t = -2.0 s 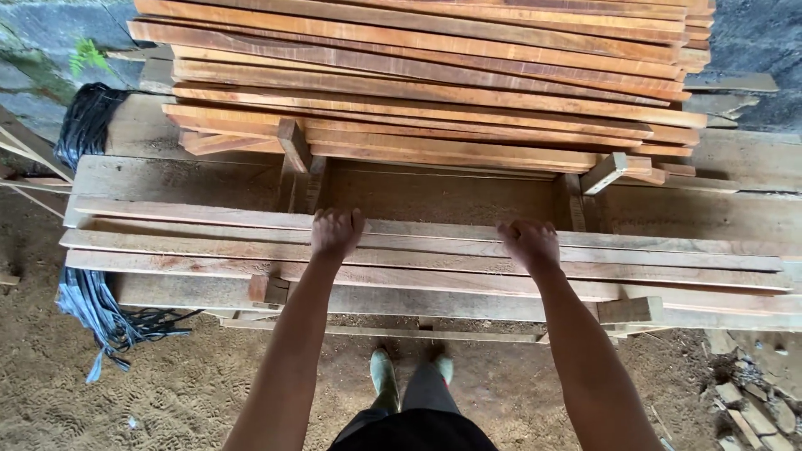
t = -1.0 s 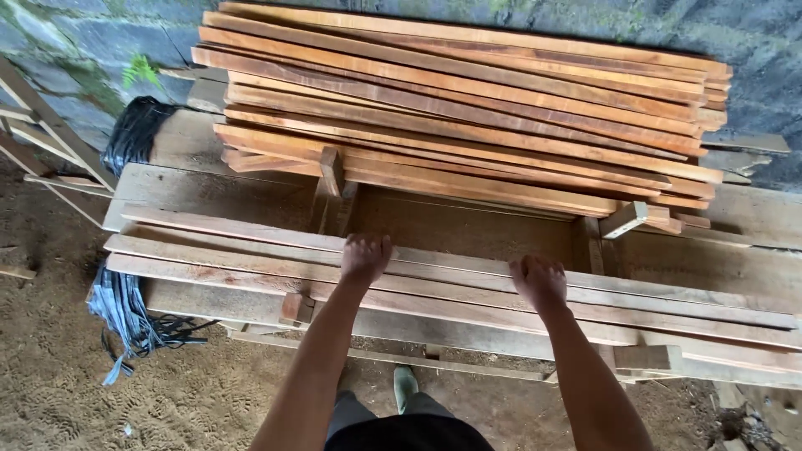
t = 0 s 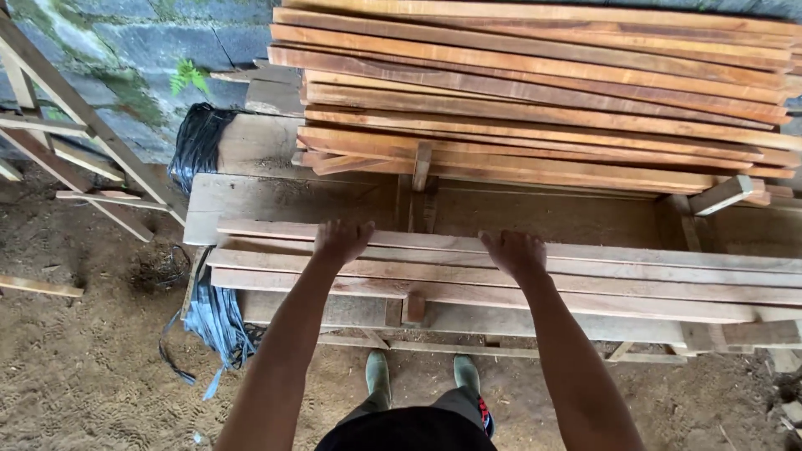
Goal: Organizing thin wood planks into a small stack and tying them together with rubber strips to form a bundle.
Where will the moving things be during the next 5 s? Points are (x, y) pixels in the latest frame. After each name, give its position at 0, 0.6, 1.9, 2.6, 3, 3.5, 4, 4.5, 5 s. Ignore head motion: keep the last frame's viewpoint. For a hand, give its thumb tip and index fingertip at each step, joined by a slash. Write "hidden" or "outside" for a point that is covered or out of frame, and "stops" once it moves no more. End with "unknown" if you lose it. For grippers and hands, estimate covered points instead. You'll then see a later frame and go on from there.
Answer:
left hand: (370, 227)/(353, 241) (369, 230)/(357, 233) (369, 238)/(355, 207) (362, 243)/(352, 216) (363, 247)/(354, 215) (240, 235)/(217, 211) (225, 222)/(225, 210) (224, 224)/(225, 211) (304, 231)/(307, 214)
right hand: (478, 236)/(503, 252) (451, 237)/(473, 248) (465, 238)/(473, 219) (455, 242)/(460, 226) (432, 263)/(438, 241) (434, 270)/(448, 247) (455, 244)/(464, 225) (462, 242)/(466, 227) (463, 244)/(469, 228)

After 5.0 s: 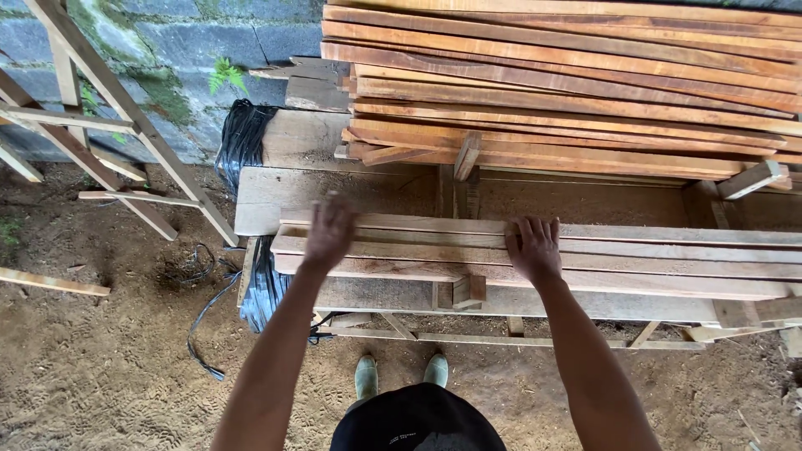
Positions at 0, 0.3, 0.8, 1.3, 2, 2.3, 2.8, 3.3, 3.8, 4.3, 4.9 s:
stack of pale thin wood planks: (597, 259) (598, 259) (598, 258) (591, 259) (586, 259) (586, 259) (589, 258) (594, 257) (597, 256) (577, 248) (577, 248)
left hand: (354, 221)/(358, 204) (375, 230)/(371, 207) (374, 227)/(370, 212) (373, 222)/(363, 215) (374, 216)/(367, 210) (369, 213)/(366, 218) (374, 216)/(369, 214) (368, 223)/(361, 203) (377, 265)/(368, 236) (377, 288)/(371, 255) (289, 286)/(293, 284)
right hand: (508, 234)/(513, 219) (509, 236)/(510, 218) (502, 235)/(510, 221) (490, 233)/(507, 221) (488, 229)/(507, 221) (485, 226)/(505, 221) (487, 228)/(502, 220) (494, 231)/(504, 220) (440, 256)/(455, 240) (452, 251)/(458, 252) (447, 252)/(453, 256)

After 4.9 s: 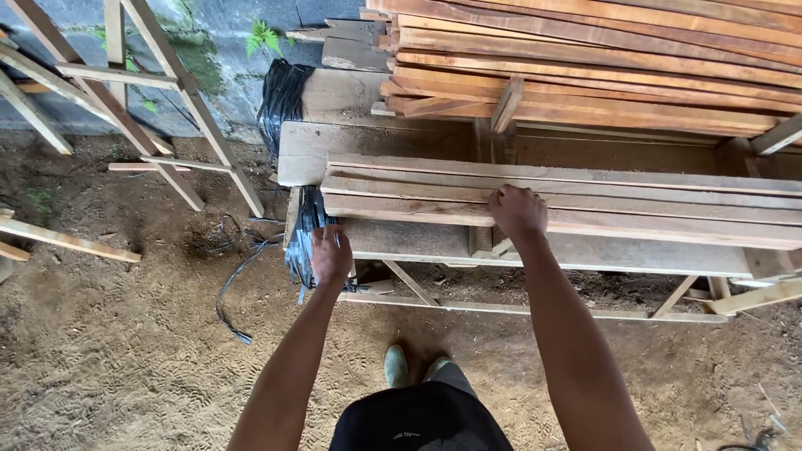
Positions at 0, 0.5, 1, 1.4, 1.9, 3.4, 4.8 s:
black rubber strip: hidden hidden hidden (294, 201) (384, 176) (540, 189) (643, 199)
left hand: (340, 235)/(343, 233) (317, 224)/(309, 217) (303, 218)/(302, 216) (301, 198)/(303, 196) (386, 199)/(388, 192) (527, 176)/(539, 178) (621, 187)/(621, 192)
right hand: (497, 197)/(501, 203) (498, 197)/(503, 204) (500, 196)/(504, 204) (498, 196)/(503, 203) (493, 200)/(498, 206) (650, 232)/(635, 237) (667, 210)/(664, 205)

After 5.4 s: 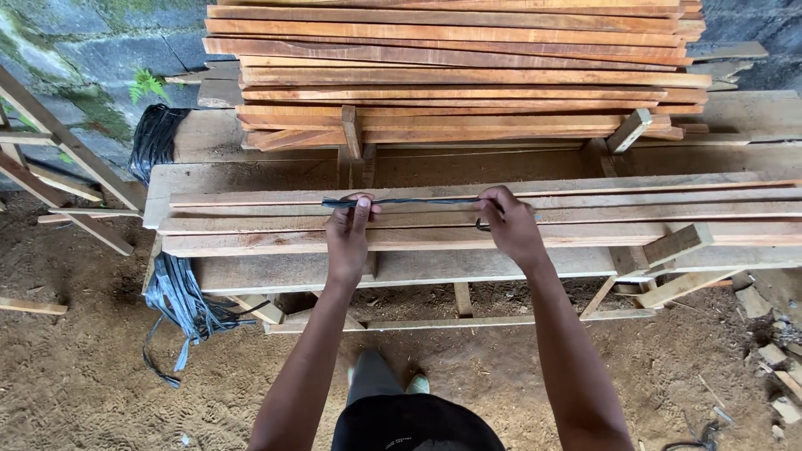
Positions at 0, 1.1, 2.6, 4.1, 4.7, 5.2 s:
black rubber strip: (461, 200) (447, 169) (475, 160) (435, 191) (429, 188) (409, 187)
left hand: (365, 198)/(374, 198) (356, 173)/(361, 169) (397, 182)/(393, 174) (416, 273)/(424, 260) (415, 259)/(421, 253) (372, 232)/(380, 230)
right hand: (482, 207)/(476, 201) (458, 175)/(451, 173) (442, 154)/(441, 152) (442, 188)/(443, 192) (428, 199)/(426, 198) (407, 200)/(403, 201)

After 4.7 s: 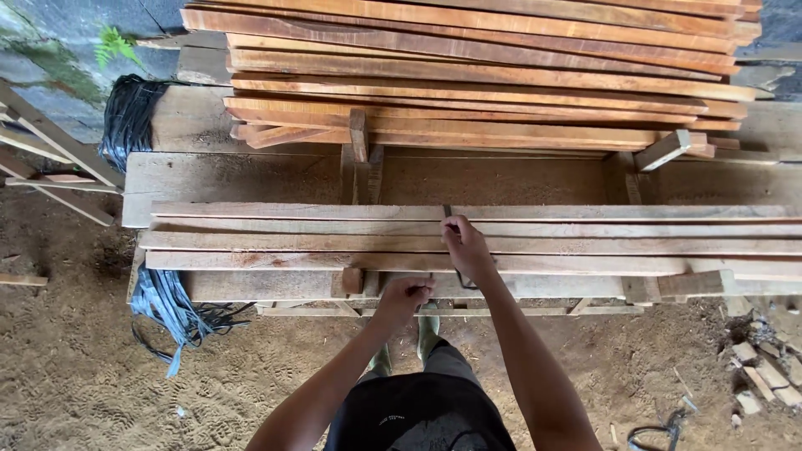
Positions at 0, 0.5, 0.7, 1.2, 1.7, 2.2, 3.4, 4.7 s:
black rubber strip: (447, 215) (429, 226) (419, 226) (414, 225) (408, 216) (403, 211) (395, 221) (398, 224)
left hand: (427, 292)/(434, 284) (388, 283)/(397, 282) (367, 261)/(377, 253) (393, 219)/(408, 201) (408, 187)/(415, 175) (399, 178)/(404, 178) (394, 195)/(401, 185) (400, 205)/(406, 196)
right hand: (446, 231)/(443, 226) (424, 232)/(419, 231) (416, 220)/(409, 221) (429, 186)/(418, 187) (428, 176)/(414, 169) (428, 163)/(422, 183) (423, 179)/(415, 179) (421, 190)/(417, 182)

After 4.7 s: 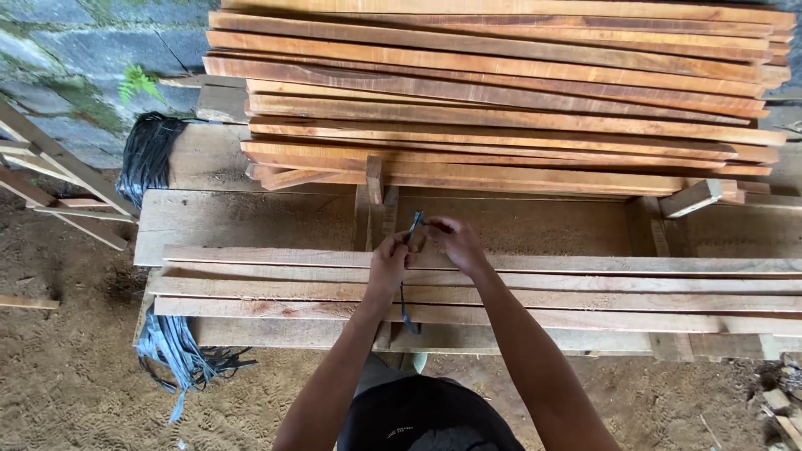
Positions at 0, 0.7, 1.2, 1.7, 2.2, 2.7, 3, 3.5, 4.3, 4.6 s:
left hand: (405, 246)/(412, 236) (405, 233)/(409, 227) (416, 239)/(411, 234) (421, 241)/(415, 238) (418, 246)/(419, 256) (424, 240)/(421, 251) (422, 250)/(415, 249) (429, 236)/(433, 269) (417, 238)/(422, 235) (423, 247)/(422, 241)
right hand: (427, 231)/(423, 222) (429, 224)/(425, 221) (425, 226)/(426, 216) (420, 238)/(423, 231) (428, 231)/(428, 227) (425, 244)/(430, 234) (426, 247)/(425, 235) (425, 241)/(427, 232) stops

